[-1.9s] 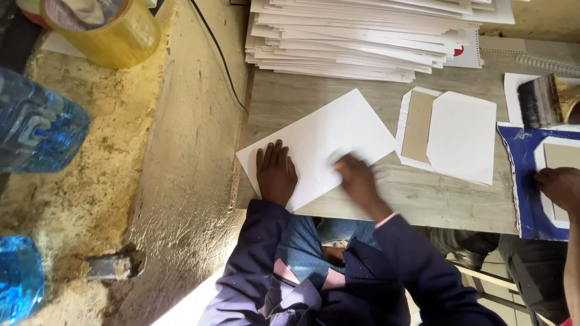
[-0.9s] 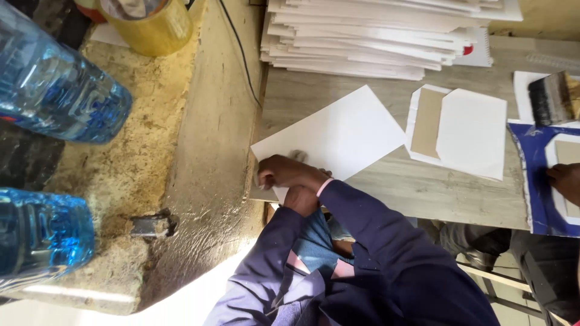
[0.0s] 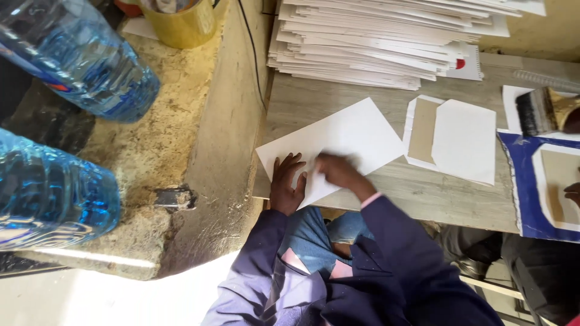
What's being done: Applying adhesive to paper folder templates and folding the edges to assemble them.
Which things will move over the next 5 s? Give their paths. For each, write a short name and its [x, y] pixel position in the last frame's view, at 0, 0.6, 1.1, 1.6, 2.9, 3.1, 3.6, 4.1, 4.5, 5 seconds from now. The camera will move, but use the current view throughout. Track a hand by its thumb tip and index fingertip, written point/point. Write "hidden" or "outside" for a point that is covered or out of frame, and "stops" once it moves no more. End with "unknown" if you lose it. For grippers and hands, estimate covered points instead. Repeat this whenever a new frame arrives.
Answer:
white paper-covered cardboard folder: [330, 152] [330, 156] [450, 132] hidden hidden hidden hidden hidden hidden hidden
crumpled white cloth: [313, 172] [270, 195] [278, 157] [298, 168] [353, 105] stops
white folder template with cardboard panels: [450, 139] [450, 139] [450, 139] [450, 139] [432, 141] [433, 141] [433, 140] [433, 140] [404, 170] [361, 213]
left hand: [305, 173]/[305, 163] [273, 193]/[275, 182] [282, 160]/[289, 146] [302, 171]/[296, 163] [353, 129]/[345, 113] [348, 163]/[347, 155] [376, 133]/[369, 129] [381, 134]/[373, 137] [363, 187]/[352, 190] [328, 215]/[319, 213]
right hand: [322, 172]/[319, 171] [298, 226]/[297, 179] [495, 159]/[500, 162] outside [465, 159]/[468, 164] [453, 156]/[474, 157] [440, 166]/[468, 162] [439, 167]/[459, 164] [422, 192]/[442, 183] [392, 204]/[401, 194]

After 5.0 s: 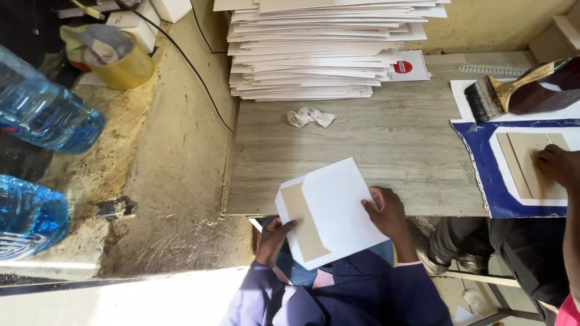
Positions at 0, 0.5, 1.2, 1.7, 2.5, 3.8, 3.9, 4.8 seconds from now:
white folder template with cardboard panels: [332, 213] [344, 205] [320, 198] [326, 199] [314, 187] stops
left hand: [300, 220]/[294, 220] [313, 209]/[310, 190] [293, 178]/[289, 164] [283, 174]/[278, 167] [296, 160]/[295, 152] [304, 167]/[304, 160] [305, 166]/[305, 158] [284, 168]/[281, 156]
right hand: [361, 200]/[369, 190] [380, 180]/[362, 178] [366, 162]/[365, 159] [376, 166]/[373, 160] [310, 170]/[318, 149] [327, 168]/[331, 151] [327, 170]/[328, 153] [328, 170]/[333, 159]

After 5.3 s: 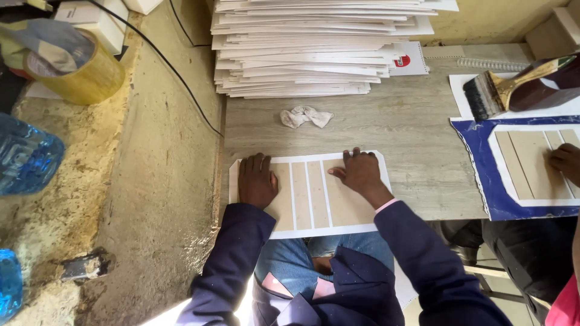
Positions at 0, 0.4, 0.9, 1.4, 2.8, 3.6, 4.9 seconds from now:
crumpled white cloth: [305, 117] [291, 121] [362, 149] [240, 158] [340, 109] stops
white folder template with cardboard panels: [310, 195] [312, 197] [312, 197] [312, 197] [339, 182] [316, 184] [318, 185]
left hand: [272, 170]/[269, 156] [270, 173]/[268, 161] [269, 174]/[268, 163] [277, 177]/[270, 175] [266, 184]/[254, 176] [301, 158]/[301, 154] [310, 165]/[310, 156]
right hand: [332, 169]/[347, 155] [300, 128]/[290, 117] [367, 156]/[368, 153] [246, 161]/[248, 161] [391, 116]/[386, 108] [313, 162]/[318, 142] [314, 165]/[320, 155]

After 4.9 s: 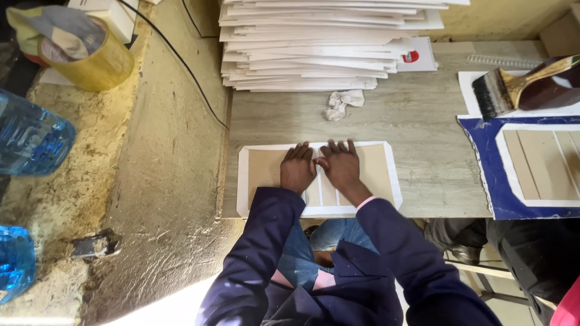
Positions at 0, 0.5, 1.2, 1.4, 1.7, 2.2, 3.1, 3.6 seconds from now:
crumpled white cloth: [343, 103] [343, 103] [343, 103] [331, 109] [366, 127] [363, 129] [300, 116] [290, 117]
left hand: [312, 159]/[312, 150] [305, 161]/[310, 151] [286, 154]/[284, 143] [286, 152]/[288, 142] [283, 155]/[286, 145] [280, 157]/[282, 148] [283, 158]/[281, 149] [296, 187]/[295, 180]
right hand: [316, 159]/[322, 150] [325, 155]/[344, 146] [347, 127]/[352, 115] [312, 129]/[309, 124] [356, 148]/[356, 143] [350, 151]/[355, 145] [284, 138]/[289, 135] [275, 139]/[274, 117]

